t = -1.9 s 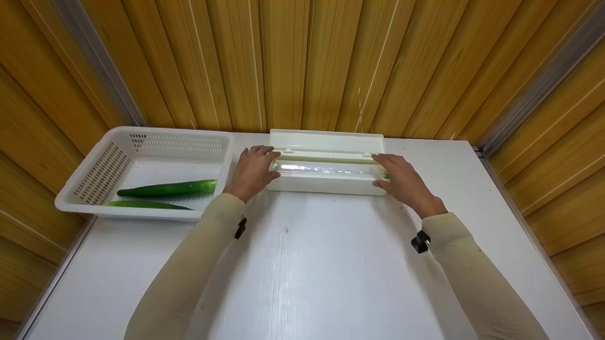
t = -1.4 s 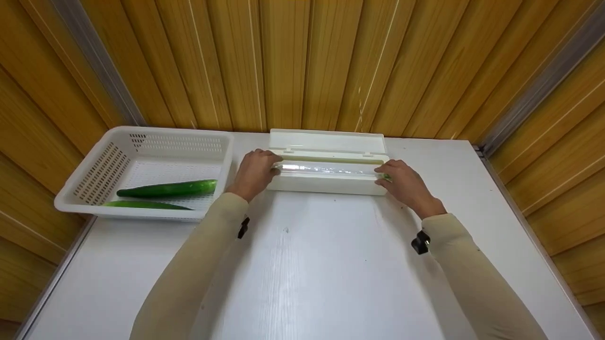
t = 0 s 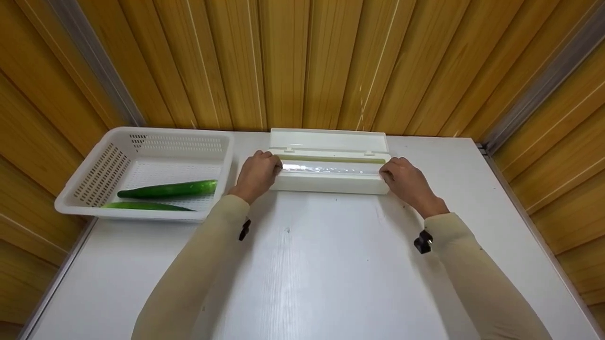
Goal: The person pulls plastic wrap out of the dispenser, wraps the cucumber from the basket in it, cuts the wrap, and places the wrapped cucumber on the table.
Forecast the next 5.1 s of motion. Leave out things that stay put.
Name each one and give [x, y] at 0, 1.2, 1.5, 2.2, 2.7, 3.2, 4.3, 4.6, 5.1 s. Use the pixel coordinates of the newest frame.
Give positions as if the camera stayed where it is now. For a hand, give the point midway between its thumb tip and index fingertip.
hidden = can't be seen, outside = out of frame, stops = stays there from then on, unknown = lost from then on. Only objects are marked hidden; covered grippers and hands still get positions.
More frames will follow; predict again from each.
right hand: [387, 177] [388, 170] [389, 169] [389, 171] [390, 169] [393, 167] [396, 176] [396, 179] [399, 183]

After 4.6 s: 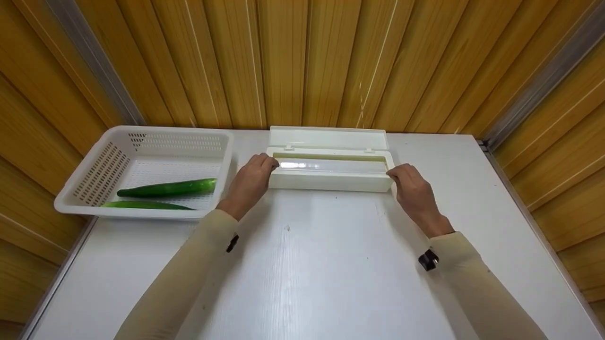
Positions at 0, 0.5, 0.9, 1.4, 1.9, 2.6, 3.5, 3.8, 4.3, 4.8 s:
clear plastic wrap: [333, 168] [333, 170] [333, 172] [333, 176] [332, 180] [333, 184] [334, 188] [334, 188] [334, 190] [335, 195]
left hand: [279, 169] [279, 174] [279, 179] [278, 183] [277, 191] [276, 199] [275, 208] [276, 207] [276, 211] [275, 218]
right hand: [397, 177] [399, 181] [400, 184] [401, 190] [401, 197] [400, 206] [402, 212] [403, 210] [407, 215] [406, 221]

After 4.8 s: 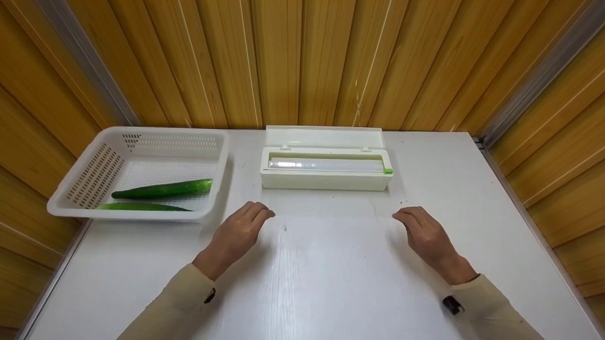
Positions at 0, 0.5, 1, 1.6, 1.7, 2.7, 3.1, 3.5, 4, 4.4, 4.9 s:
clear plastic wrap: [332, 194] [332, 197] [332, 201] [332, 204] [332, 204] [331, 209] [331, 210] stops
left hand: [272, 218] [271, 225] [270, 231] [273, 238] [273, 239] [274, 248] [277, 251] stops
right hand: [403, 219] [404, 225] [403, 233] [402, 240] [402, 240] [401, 248] [399, 250] [398, 252] stops

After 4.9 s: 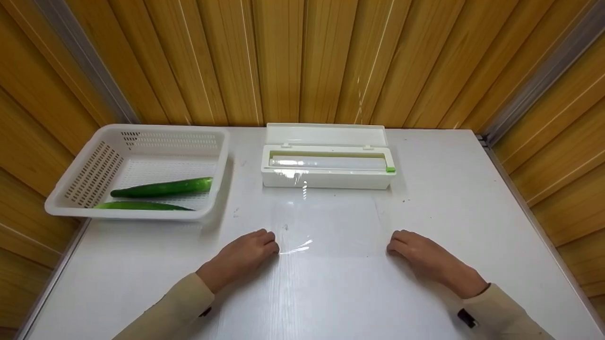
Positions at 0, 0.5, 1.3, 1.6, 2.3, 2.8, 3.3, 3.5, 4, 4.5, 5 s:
left hand: [276, 253] [283, 253] [284, 254] [284, 255] [282, 254] [281, 256] [270, 243] [261, 226] [227, 186] [198, 169] [179, 178]
right hand: [399, 255] [392, 254] [390, 253] [387, 245] stops

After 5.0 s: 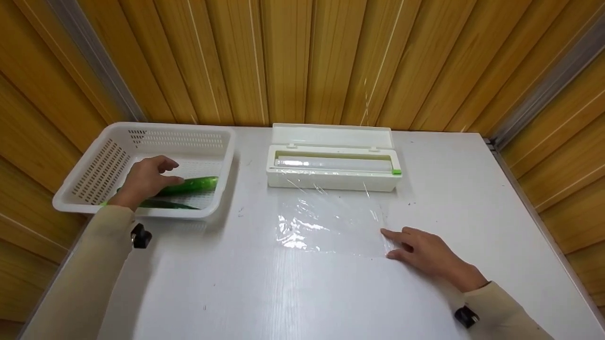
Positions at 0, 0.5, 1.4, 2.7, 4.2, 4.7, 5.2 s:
green cucumber with pale tip: [169, 186] [170, 186] [170, 187] [163, 164] [231, 147] [263, 166] [285, 181]
left hand: [184, 176] [177, 185] [175, 192] [166, 171] [232, 153] [267, 171] [288, 186]

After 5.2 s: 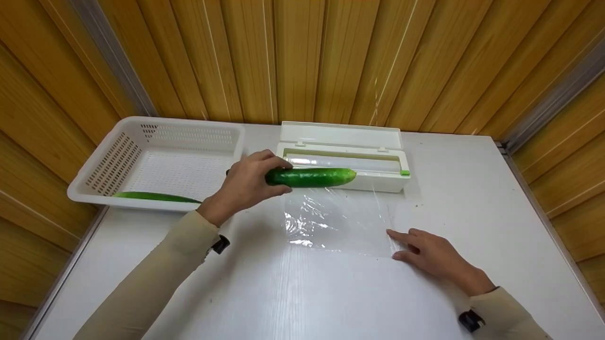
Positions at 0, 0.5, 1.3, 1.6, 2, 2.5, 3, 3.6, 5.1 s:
green cucumber with pale tip: [293, 178] [312, 196] [330, 215] [334, 220] [337, 225] [338, 225] [340, 227] [341, 229] [345, 234]
left hand: [295, 183] [315, 202] [333, 220] [337, 224] [342, 228] [344, 229] [346, 230] [346, 232] [349, 239]
right hand: [396, 248] [396, 248] [395, 247] [395, 247] [397, 249] [398, 248] [399, 248] [398, 247] [401, 262]

